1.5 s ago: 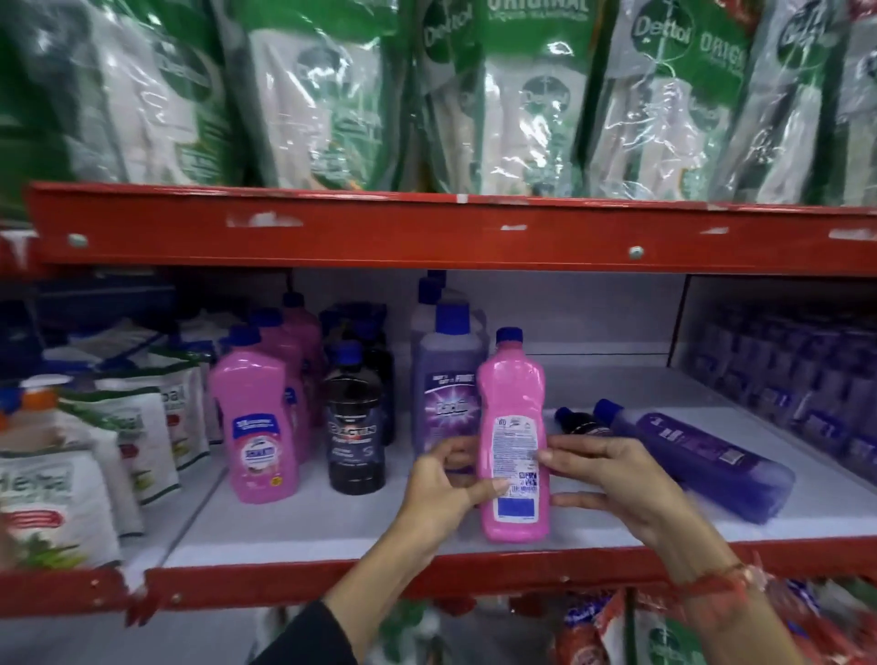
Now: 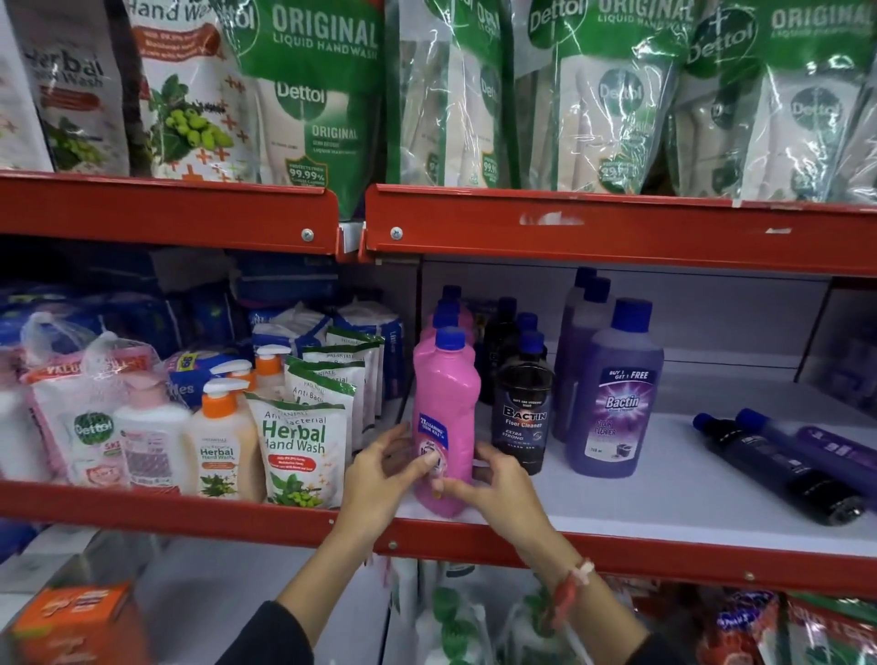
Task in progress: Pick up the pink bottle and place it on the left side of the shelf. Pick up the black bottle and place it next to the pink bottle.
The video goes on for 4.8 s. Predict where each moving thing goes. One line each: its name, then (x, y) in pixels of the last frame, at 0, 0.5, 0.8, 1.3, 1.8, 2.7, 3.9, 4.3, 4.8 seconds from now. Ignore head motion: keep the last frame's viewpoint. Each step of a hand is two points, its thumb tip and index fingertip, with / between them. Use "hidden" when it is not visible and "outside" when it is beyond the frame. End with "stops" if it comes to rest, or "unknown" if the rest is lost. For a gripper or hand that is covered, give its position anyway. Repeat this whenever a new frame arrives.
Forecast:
black Bactin bottle with blue cap: (781, 470) (781, 470) (781, 470) (781, 470) (802, 471) (553, 436) (536, 440) stops
left hand: (438, 461)/(417, 426) (437, 458)/(400, 409) (502, 448)/(486, 423) (739, 476)/(706, 466) (808, 490)/(782, 469) (543, 479)/(529, 416) (549, 475)/(513, 428) (590, 467)/(583, 448) (809, 483)/(799, 484)
right hand: (430, 487)/(443, 452) (445, 484)/(455, 438) (543, 454)/(538, 443) (810, 455)/(821, 466) (804, 478)/(794, 475) (560, 487)/(576, 447) (546, 487)/(543, 444) (592, 483)/(583, 444) (847, 451)/(840, 441)

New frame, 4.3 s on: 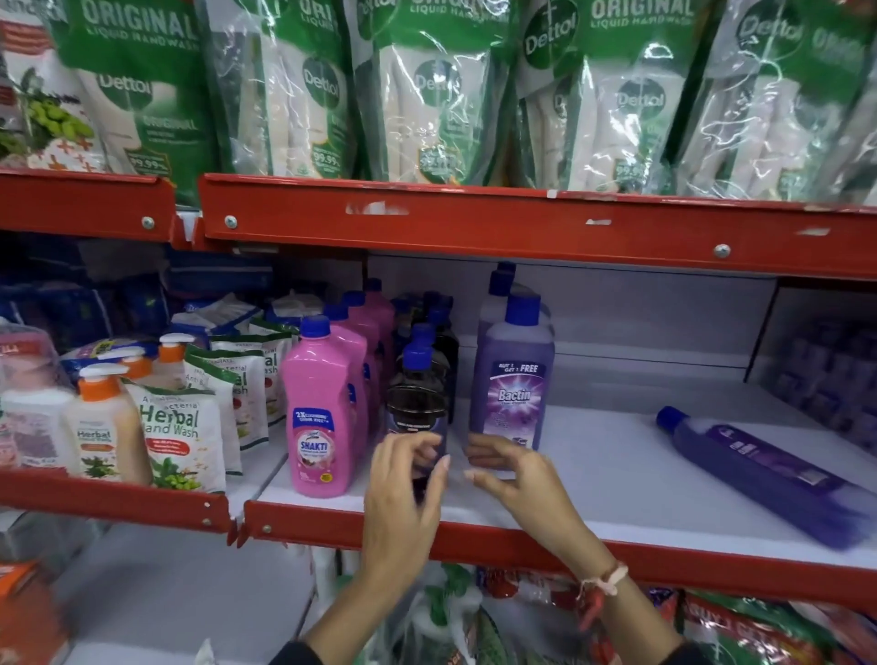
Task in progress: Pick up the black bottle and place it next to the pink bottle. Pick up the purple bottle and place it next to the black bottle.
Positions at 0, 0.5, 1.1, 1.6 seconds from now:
purple Bactin bottle with blue cap: (770, 476) (770, 476) (745, 490) (684, 449)
left hand: (447, 457)/(440, 438) (687, 479)/(682, 480) (741, 467)/(716, 477) (699, 472)/(676, 440)
right hand: (463, 473)/(464, 435) (735, 449)/(732, 439) (752, 450)/(775, 476) (721, 465)/(725, 445)

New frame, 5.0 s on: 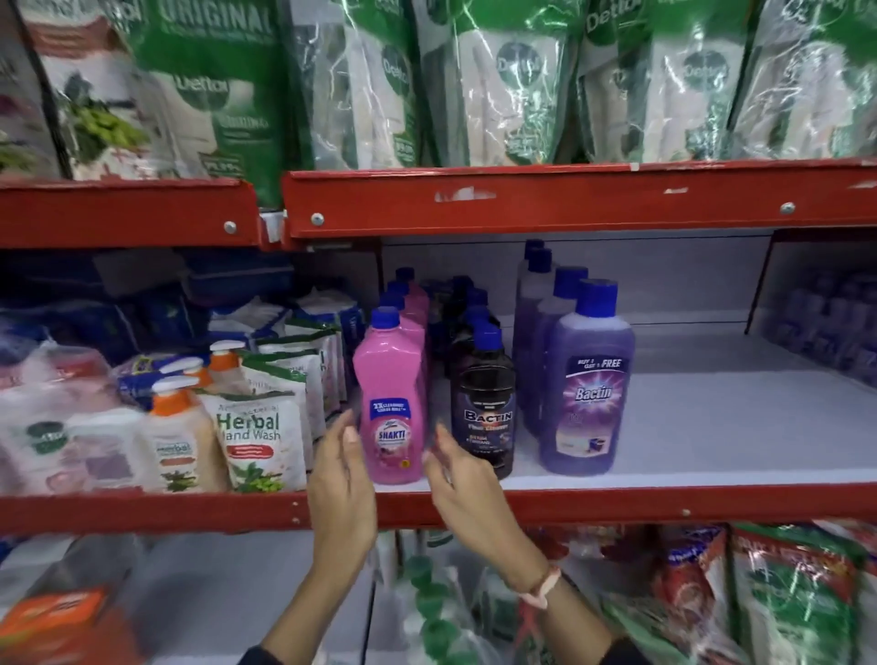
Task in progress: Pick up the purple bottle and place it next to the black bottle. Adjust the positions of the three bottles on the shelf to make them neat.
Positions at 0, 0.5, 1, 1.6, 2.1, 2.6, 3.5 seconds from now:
black Bactin bottle with blue cap: (485, 404) (485, 404) (485, 404) (484, 406) (491, 419) (492, 420) (499, 420)
left hand: (352, 431)/(357, 410) (330, 446)/(359, 424) (330, 453)/(358, 438) (466, 421)/(455, 409) (454, 442)/(481, 463) (465, 453)/(469, 436) (598, 421)/(558, 403)
right hand: (426, 450)/(436, 414) (418, 464)/(412, 428) (478, 449)/(463, 442) (505, 451)/(494, 436) (518, 451)/(509, 421) (528, 461)/(520, 434) (645, 420)/(608, 416)

